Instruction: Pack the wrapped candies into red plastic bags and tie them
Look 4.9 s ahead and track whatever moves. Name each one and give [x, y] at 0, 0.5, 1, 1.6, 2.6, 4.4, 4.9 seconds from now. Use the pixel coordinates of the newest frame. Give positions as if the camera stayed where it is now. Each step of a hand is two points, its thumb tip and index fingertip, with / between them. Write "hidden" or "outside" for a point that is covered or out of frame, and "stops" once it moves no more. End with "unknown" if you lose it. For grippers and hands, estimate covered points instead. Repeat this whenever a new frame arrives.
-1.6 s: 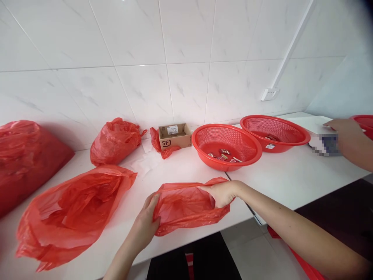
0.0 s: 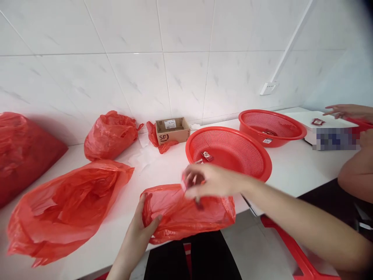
red plastic bag: [188, 212] [185, 209] [183, 211] [185, 211] [177, 218] [178, 221] [174, 225]
bunch of red wrapped candies: [194, 187] [185, 206] [185, 206] [185, 206] [185, 206] [185, 206] [184, 211]
bunch of red wrapped candies: hidden [204, 162] [204, 163] [202, 155] [173, 212] stops
small red wrapped candy: hidden hidden hidden hidden [206, 157] [170, 230] [167, 231]
left hand: [158, 210]/[144, 194] [161, 213]/[152, 192] [153, 224]/[137, 200] [150, 221]/[140, 200] [137, 228]/[133, 210] [139, 238]/[129, 215] [132, 252]/[132, 255]
right hand: [190, 194]/[187, 184] [213, 168]/[209, 162] [209, 170]/[201, 158] [199, 157]/[197, 151] [203, 162]/[204, 159] [210, 168]/[213, 170] [195, 201]/[192, 184]

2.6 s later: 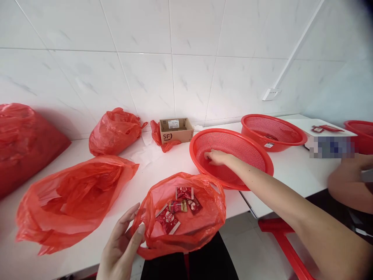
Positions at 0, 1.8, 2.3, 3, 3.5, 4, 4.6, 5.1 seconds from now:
red plastic bag: [181, 214] [182, 217] [178, 220] [150, 221] [159, 204] [162, 199] [144, 215] [163, 202]
small red wrapped candy: [208, 157] [174, 225] [172, 226] hidden hidden hidden hidden hidden
left hand: [143, 222]/[137, 205] [145, 230]/[134, 209] [138, 243]/[137, 248] [81, 177]/[93, 157] [112, 163]/[124, 159] [169, 171]/[173, 138] [155, 144]/[149, 161] [153, 167]/[160, 170]
right hand: [205, 162]/[206, 159] [212, 168]/[214, 170] [199, 198]/[196, 181] [221, 151]/[217, 145] [220, 159]/[211, 153] [149, 153]/[141, 137] [163, 156]/[159, 141] [162, 151]/[151, 146]

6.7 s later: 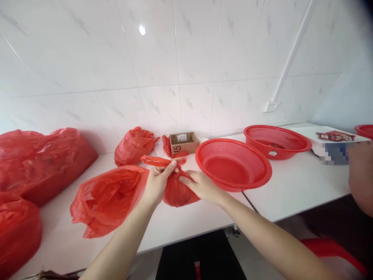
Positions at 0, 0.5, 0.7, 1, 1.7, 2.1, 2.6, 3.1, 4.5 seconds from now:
red plastic bag: [180, 188] [184, 189] [182, 200] [183, 197] [182, 203] [184, 203] [184, 203] [187, 204] [188, 210]
left hand: [175, 162]/[177, 170] [173, 169]/[180, 165] [172, 171]/[181, 167] [171, 173]/[178, 169] [173, 181]/[168, 171] [176, 198]/[174, 185] [174, 192]/[183, 190] [188, 184]/[190, 187] [178, 185]/[180, 181]
right hand: [180, 176]/[181, 181] [185, 184]/[185, 173] [182, 184]/[182, 190] [187, 183]/[188, 190] [188, 187]/[185, 184] [188, 183]/[189, 183] [189, 171]/[194, 166] [174, 172]/[169, 168] [185, 189]/[186, 182]

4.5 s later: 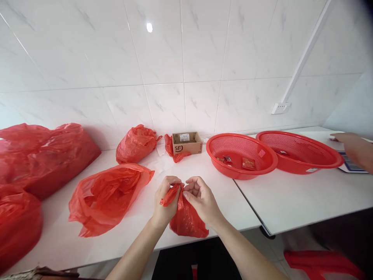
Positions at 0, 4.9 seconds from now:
large open red plastic bag: [107, 197] [109, 185]
left hand: [178, 187]/[180, 183] [81, 157]/[87, 164]
right hand: [185, 192]/[186, 185] [119, 191]/[117, 189]

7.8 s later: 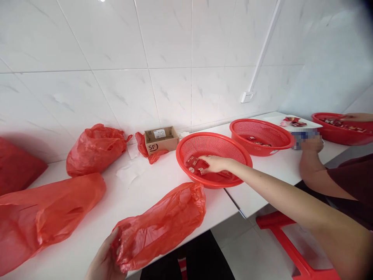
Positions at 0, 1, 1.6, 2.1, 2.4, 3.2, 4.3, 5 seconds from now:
red plastic bag: [161, 224] [163, 218] [158, 217] [157, 217] [156, 219] [149, 225] [151, 227] [151, 223]
bunch of dark red wrapped candies: [198, 165] [193, 165] [169, 210] [169, 210] [169, 210] [169, 210] hidden hidden
bunch of dark red wrapped candies: hidden hidden hidden [190, 163] [196, 162] [156, 217] hidden hidden
red and orange candy packet: [213, 165] [213, 165] [213, 165] [213, 165] [213, 165] [213, 165] [164, 201] [159, 216]
left hand: [125, 231]/[129, 223] [125, 227]/[129, 221] [125, 226]/[128, 221] [125, 227]/[128, 217] [122, 229]/[124, 225] [114, 230]/[124, 217] [115, 231]/[124, 219] [121, 234]/[123, 231]
right hand: [201, 172]/[196, 159] [195, 166]/[194, 165] [179, 172]/[174, 169] [192, 169]/[188, 160] [195, 161]/[190, 160] [168, 197]/[162, 189] [166, 194]/[161, 180] [202, 191]/[195, 181]

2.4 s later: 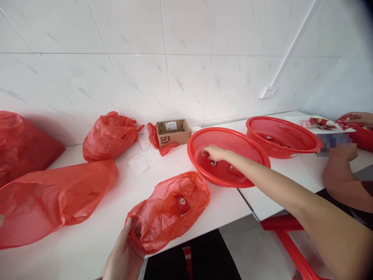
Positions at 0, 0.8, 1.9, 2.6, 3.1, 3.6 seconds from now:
red plastic bag: [170, 212] [163, 217] [165, 219] [164, 215] [162, 221] [151, 217]
bunch of dark red wrapped candies: [209, 158] [170, 210] hidden hidden hidden hidden
red and orange candy packet: [234, 170] [234, 170] [180, 195] [173, 209] [173, 210] hidden
left hand: [137, 217]/[139, 214] [131, 218]/[138, 206] [131, 220]/[138, 208] [137, 223]/[138, 219] [124, 240]/[128, 237] [83, 205]/[85, 184]
right hand: [208, 157]/[203, 155] [183, 191]/[176, 182] [183, 189]/[176, 174] [218, 189]/[210, 178] [197, 194]/[193, 185] [223, 158]/[220, 161]

